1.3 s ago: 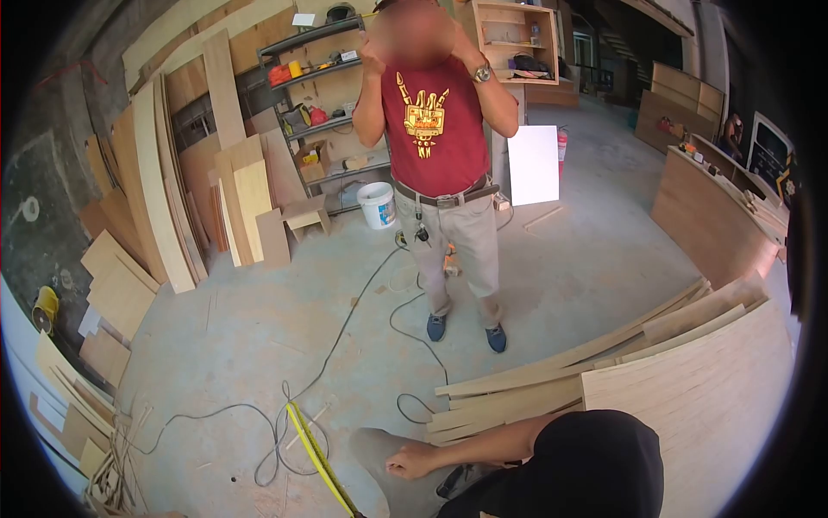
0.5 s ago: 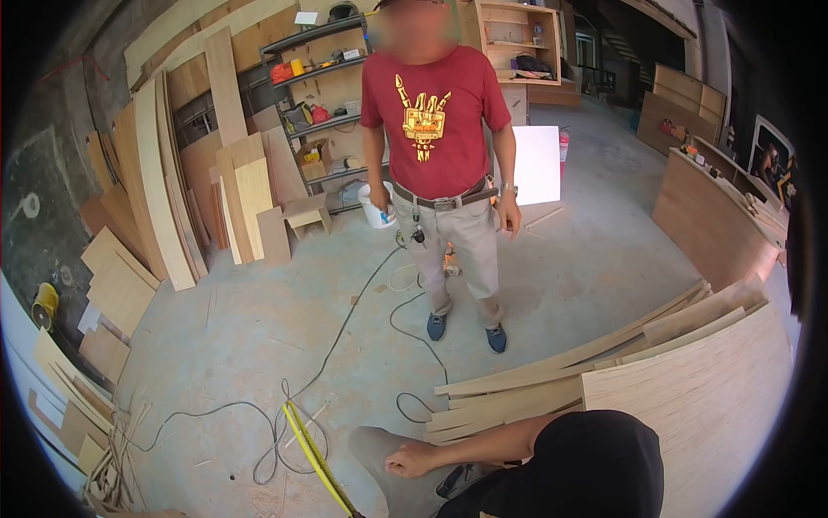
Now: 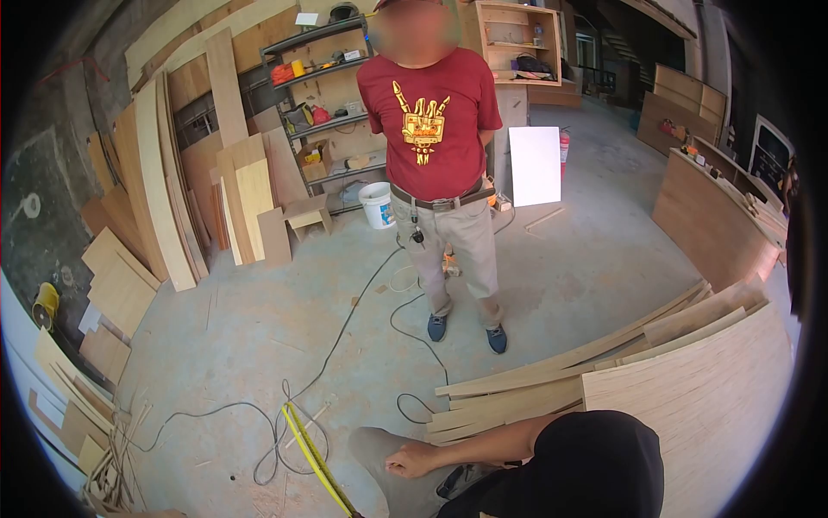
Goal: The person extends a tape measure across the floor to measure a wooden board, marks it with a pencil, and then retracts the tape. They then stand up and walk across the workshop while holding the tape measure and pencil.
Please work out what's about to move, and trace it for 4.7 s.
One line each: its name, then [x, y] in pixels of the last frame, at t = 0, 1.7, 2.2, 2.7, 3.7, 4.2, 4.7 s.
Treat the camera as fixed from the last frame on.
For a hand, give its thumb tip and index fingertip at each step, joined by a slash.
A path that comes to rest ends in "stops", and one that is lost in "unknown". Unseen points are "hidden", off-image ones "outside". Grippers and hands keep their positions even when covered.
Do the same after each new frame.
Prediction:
yellow tape measure: [327, 475] hidden hidden [310, 517] [395, 517] [407, 510] [422, 506]

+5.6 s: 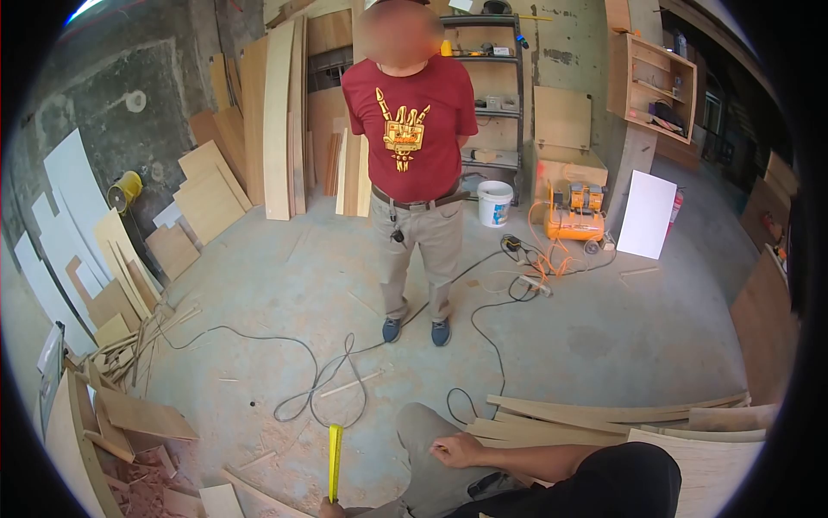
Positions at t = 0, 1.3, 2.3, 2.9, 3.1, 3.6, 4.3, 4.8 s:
yellow tape measure: [334, 474] [363, 470] [338, 476] [338, 477] [337, 481] [319, 482] [328, 483] [336, 482]
left hand: [333, 496]/[328, 494] [360, 495]/[360, 494] [354, 495]/[353, 497] [351, 498]/[350, 500] [346, 502]/[345, 504] [329, 501]/[328, 503] [340, 502]/[339, 505] [347, 501]/[345, 504]
right hand: [433, 451]/[436, 449] [467, 437]/[467, 435] [469, 436]/[469, 435] [467, 434]/[468, 434] [453, 438]/[454, 436] [427, 447]/[429, 445] [442, 444]/[444, 442] [450, 440]/[450, 438]

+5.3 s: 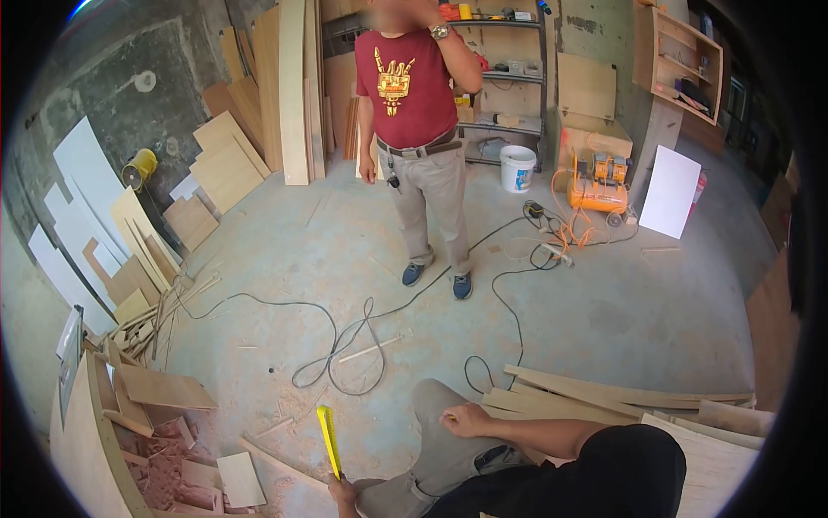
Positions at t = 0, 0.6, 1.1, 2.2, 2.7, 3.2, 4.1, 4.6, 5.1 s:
yellow tape measure: [333, 455] [332, 454] [333, 455] [347, 453] [358, 453] stops
left hand: [342, 475]/[340, 477] [342, 475]/[339, 478] [343, 475]/[341, 478] [350, 475]/[346, 475] [356, 474]/[351, 475] stops

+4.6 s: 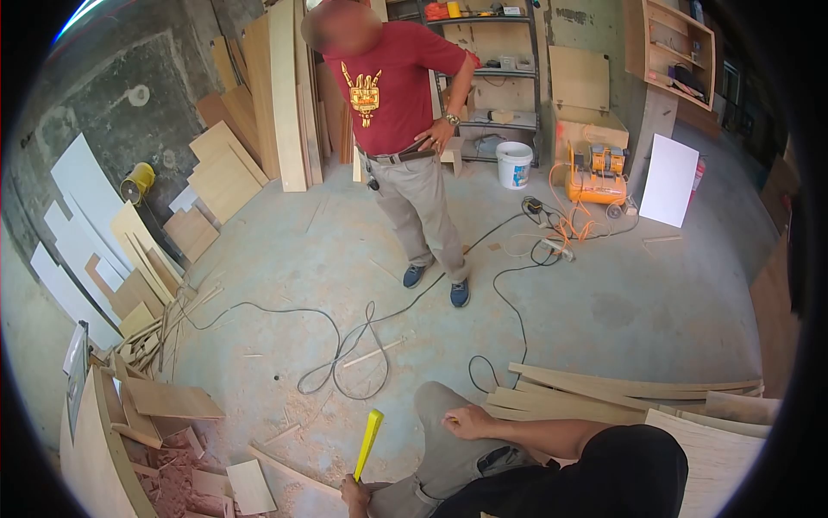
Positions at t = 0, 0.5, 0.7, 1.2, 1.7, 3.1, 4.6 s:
yellow tape measure: [364, 457] [364, 456] [363, 456] [365, 456] [365, 457] [413, 448] [444, 443]
left hand: [359, 479]/[355, 479] [359, 479]/[354, 479] [359, 479]/[354, 479] [359, 480]/[355, 479] [357, 481]/[352, 477] [399, 431]/[413, 435] [438, 428]/[447, 436]
right hand: [445, 423]/[448, 421] [444, 422]/[447, 420] [444, 423]/[447, 421] [444, 422]/[447, 421] [438, 424]/[442, 422] [433, 425]/[439, 427] [424, 412]/[434, 415]

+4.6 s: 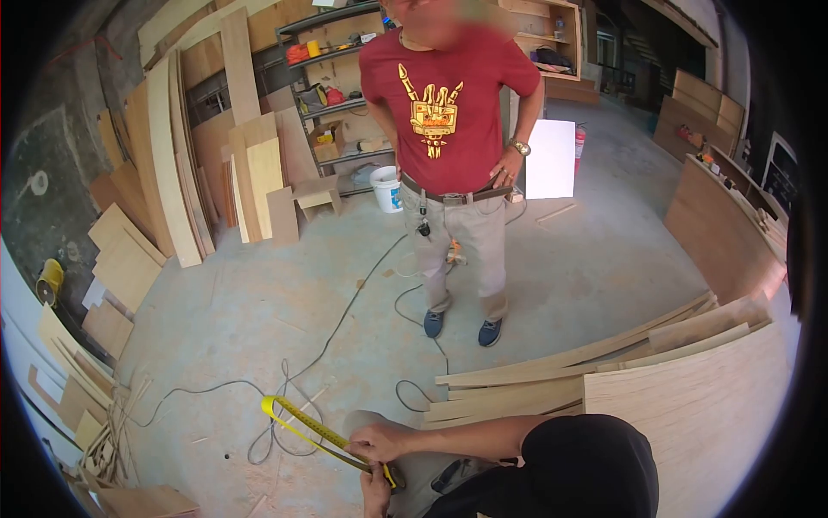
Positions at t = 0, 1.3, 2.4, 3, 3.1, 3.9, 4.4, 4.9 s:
yellow tape measure: [386, 471] [349, 477] [295, 471] [301, 507] [307, 508] [311, 499] [309, 501] [319, 505]
left hand: [375, 460]/[389, 463] [336, 462]/[351, 466] [271, 467]/[284, 467] [166, 478]/[178, 479] [142, 485]/[152, 486] [212, 457]/[225, 460] [202, 463]/[213, 465] [221, 468]/[232, 471]
right hand: [349, 449]/[362, 449] [319, 459]/[321, 461] [296, 481]/[298, 462] [310, 514]/[309, 511] [320, 517]/[318, 513] [317, 513]/[319, 504] [317, 514]/[316, 509] [325, 517]/[327, 511]

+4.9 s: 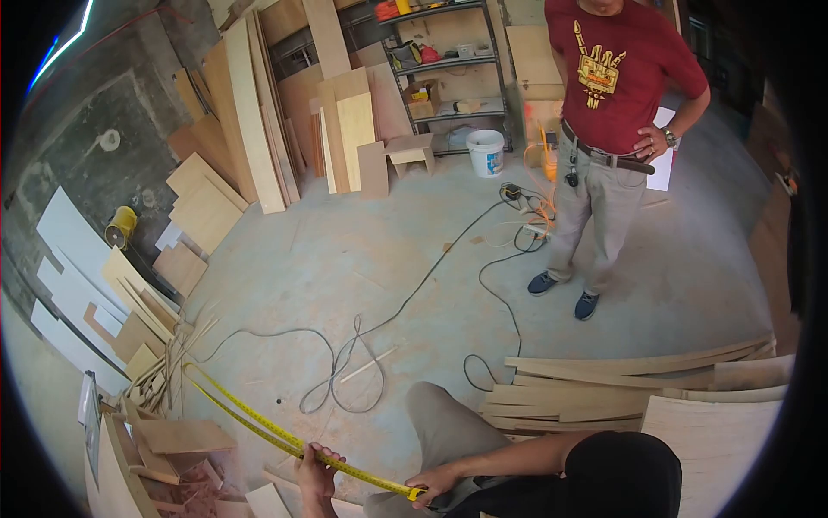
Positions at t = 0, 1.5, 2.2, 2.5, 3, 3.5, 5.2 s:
left hand: [304, 445]/[318, 449] [288, 456]/[300, 459] [302, 455]/[312, 459] [300, 454]/[315, 457] [324, 457]/[340, 459] [330, 460]/[344, 460] unknown
right hand: [416, 506]/[416, 498] [401, 489]/[396, 487] [408, 486]/[408, 492] [412, 485]/[416, 487] [408, 478]/[406, 476] [404, 481]/[405, 484] unknown

